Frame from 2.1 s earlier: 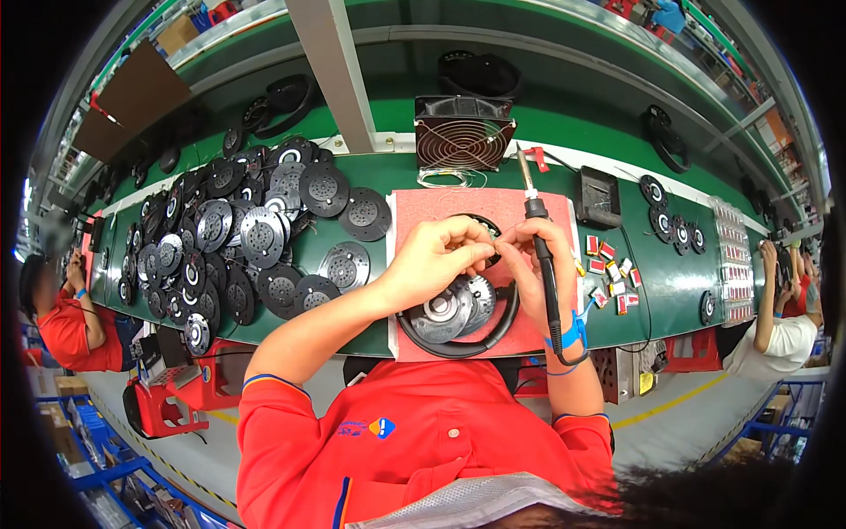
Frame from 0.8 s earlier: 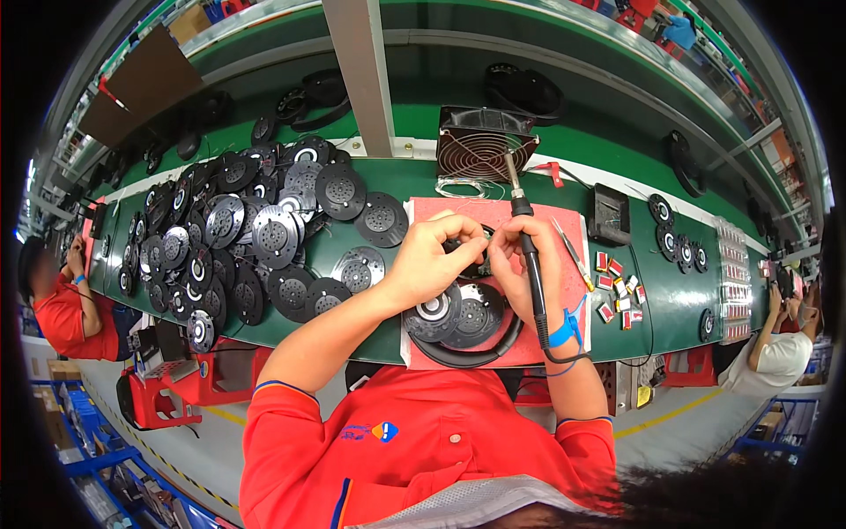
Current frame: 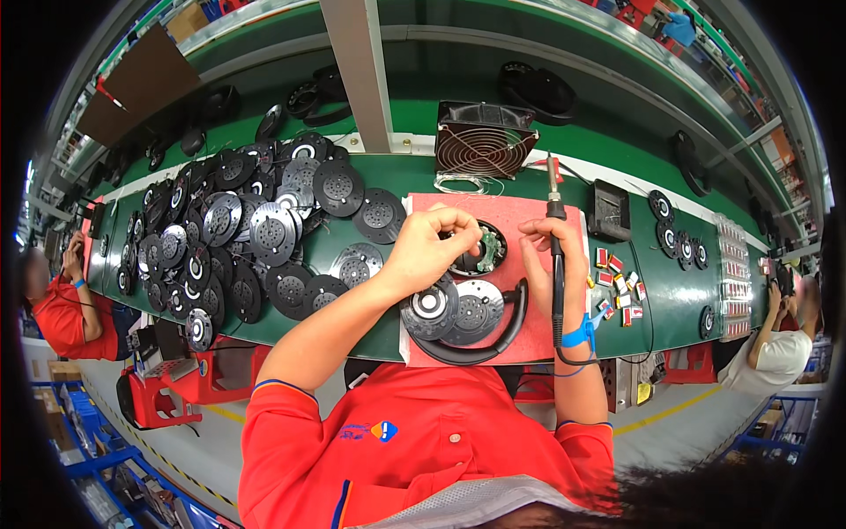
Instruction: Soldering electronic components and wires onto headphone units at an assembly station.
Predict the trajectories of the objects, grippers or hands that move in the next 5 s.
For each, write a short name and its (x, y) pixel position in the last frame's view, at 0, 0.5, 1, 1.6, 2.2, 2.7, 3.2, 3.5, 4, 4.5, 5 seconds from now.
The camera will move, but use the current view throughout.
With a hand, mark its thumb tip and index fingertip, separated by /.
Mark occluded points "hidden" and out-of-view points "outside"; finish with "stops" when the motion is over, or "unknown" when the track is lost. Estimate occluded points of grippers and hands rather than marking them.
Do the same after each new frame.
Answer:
black-handled soldering iron: (558, 251) (534, 250) (524, 253) (560, 269) (563, 299) (559, 300) stops
right hand: (525, 242)/(535, 226) (495, 250)/(510, 227) (490, 251)/(501, 232) (538, 272)/(544, 245) (552, 274)/(539, 280) (544, 275)/(535, 280) (533, 271)/(531, 281) (532, 271)/(529, 281) (545, 274)/(534, 280) stops

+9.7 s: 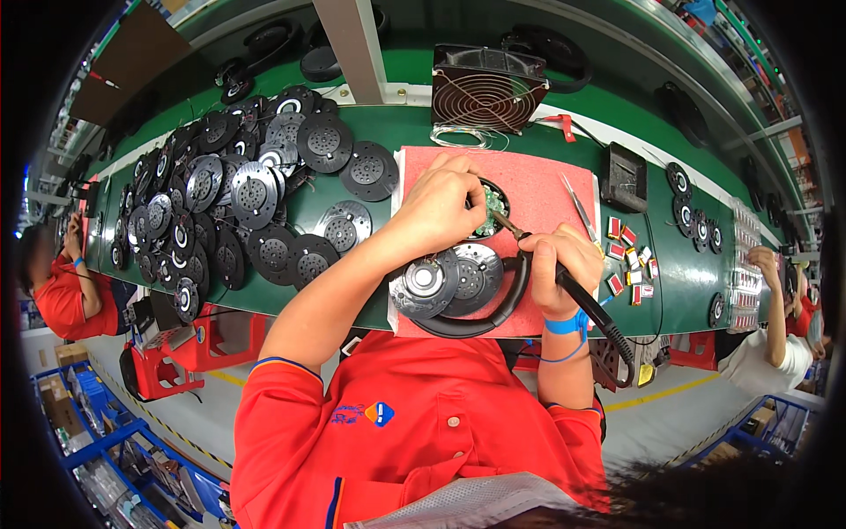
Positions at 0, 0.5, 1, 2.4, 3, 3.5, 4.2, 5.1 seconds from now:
black-handled soldering iron: (559, 271) (575, 278) (648, 330) (542, 245) (540, 244) (530, 247) (592, 283) (558, 276)
small red and yellow battery: hidden hidden (646, 292) (466, 239) (462, 257) (457, 263) hidden hidden
left hand: (478, 206)/(475, 205) (476, 208)/(471, 207) (469, 204)/(466, 200) (475, 248)/(479, 232) (469, 239)/(471, 240) (469, 237)/(466, 241) (467, 213)/(464, 210) (466, 214)/(461, 212)
right hand: (535, 238)/(531, 244) (562, 247)/(552, 247) (636, 311)/(651, 304) (495, 237)/(507, 225) (486, 247)/(514, 227) (481, 252)/(506, 228) (590, 301)/(571, 250) (534, 251)/(523, 252)

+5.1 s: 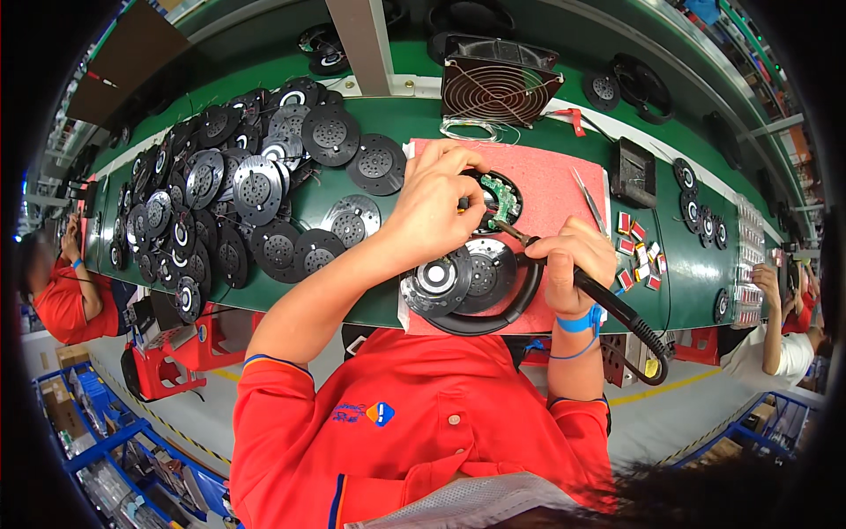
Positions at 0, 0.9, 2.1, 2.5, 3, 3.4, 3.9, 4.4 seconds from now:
black-handled soldering iron: (572, 272) (589, 273) (581, 275) (580, 275) (576, 276) (596, 276) (590, 282) (579, 282)
right hand: (550, 248)/(536, 248) (576, 247)/(554, 248) (563, 244)/(543, 250) (560, 246)/(541, 251) (545, 243)/(539, 254) (585, 244)/(559, 248) (579, 253)/(554, 255) (559, 252)/(543, 258)

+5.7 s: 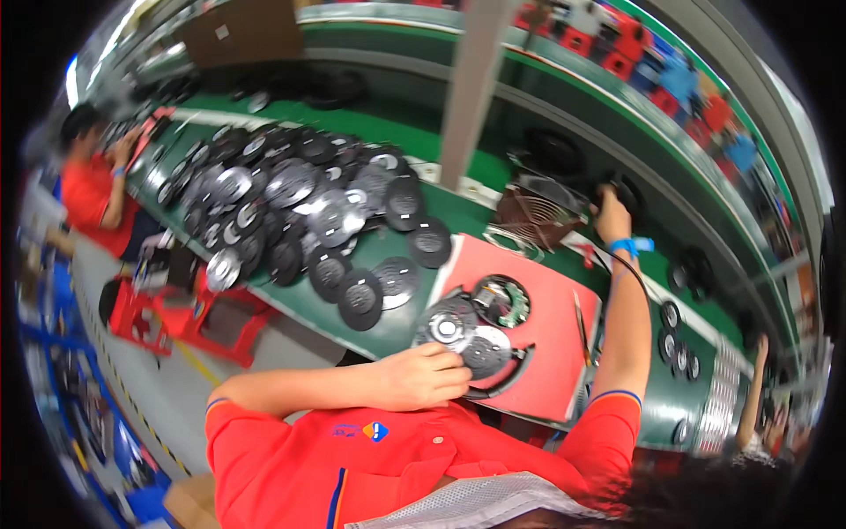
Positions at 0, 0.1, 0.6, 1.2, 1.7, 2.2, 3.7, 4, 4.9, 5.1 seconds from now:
black-handled soldering iron: (608, 212) (615, 209) (732, 315) (518, 310) (562, 329) (536, 401) (517, 341) (532, 339) (556, 319) (559, 319)
black headphone unit with exposed circuit board: (484, 336) (484, 336) (395, 263) (427, 121) (511, 151) stops
black headphone unit with exposed circuit board: (619, 200) (622, 202) (689, 268) (493, 340) (494, 318) (482, 336) stops
round black speaker disc: (447, 327) (449, 326) (335, 222) (453, 173) (519, 152) stops
round black speaker disc: (360, 299) (360, 299) (360, 299) (360, 299) (360, 299) (360, 299) (423, 310) (477, 349) (462, 331) (462, 331)
left hand: (440, 399)/(457, 385) (447, 395)/(465, 384) (345, 333)/(349, 318) (417, 132)/(417, 118) (425, 364)/(442, 355) (502, 293)/(509, 278) (414, 311)/(420, 284) (466, 340)/(477, 293) (522, 295)/(519, 298) (520, 287)/(516, 292)
right hand: (593, 205)/(600, 191) (604, 208)/(606, 192) (714, 323)/(725, 314) (516, 312)/(506, 306) (544, 329)/(549, 320) (503, 397)/(523, 390) (495, 340)/(494, 334) (513, 326)/(512, 320) (527, 307)/(539, 301) (529, 308)/(541, 300)

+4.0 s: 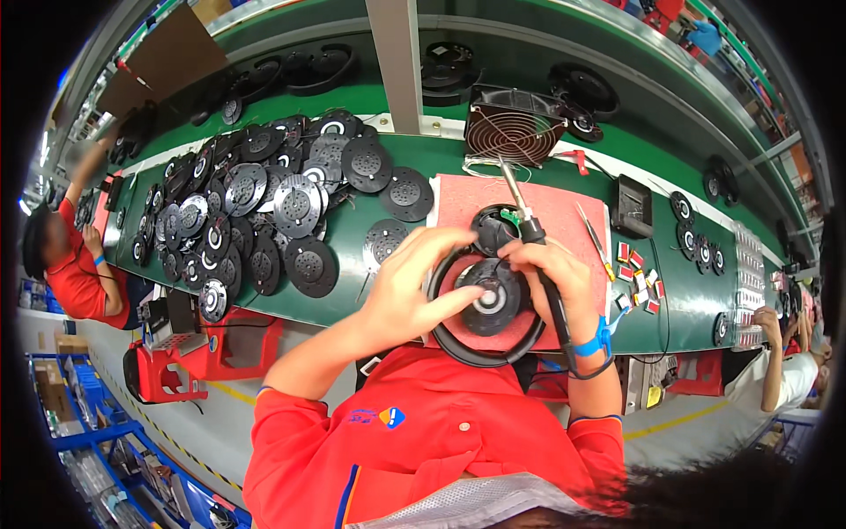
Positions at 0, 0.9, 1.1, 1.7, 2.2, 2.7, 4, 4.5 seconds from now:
black-handled soldering iron: (545, 270) (566, 240) (569, 240) (572, 240) (574, 239) (603, 256) (589, 268) (571, 268)
round black speaker disc: (488, 296) (467, 281) stops
metal tweezers with yellow end: (596, 242) (596, 242) (596, 242) (596, 242) (596, 242) (591, 233) (558, 244) (541, 238)
left hand: (473, 290)/(471, 236) (521, 224)/(519, 228) (517, 215)/(514, 221) (525, 231)/(522, 230) (527, 233)/(524, 232) (517, 226)/(513, 227) (515, 218)/(517, 226) (512, 234)/(510, 234)
right hand: (521, 260)/(517, 255) (531, 235)/(542, 225) (533, 235)/(543, 224) (533, 239)/(550, 220) (534, 239)/(554, 216) (583, 246)/(595, 232) (566, 257)/(578, 248) (545, 251)/(558, 247)

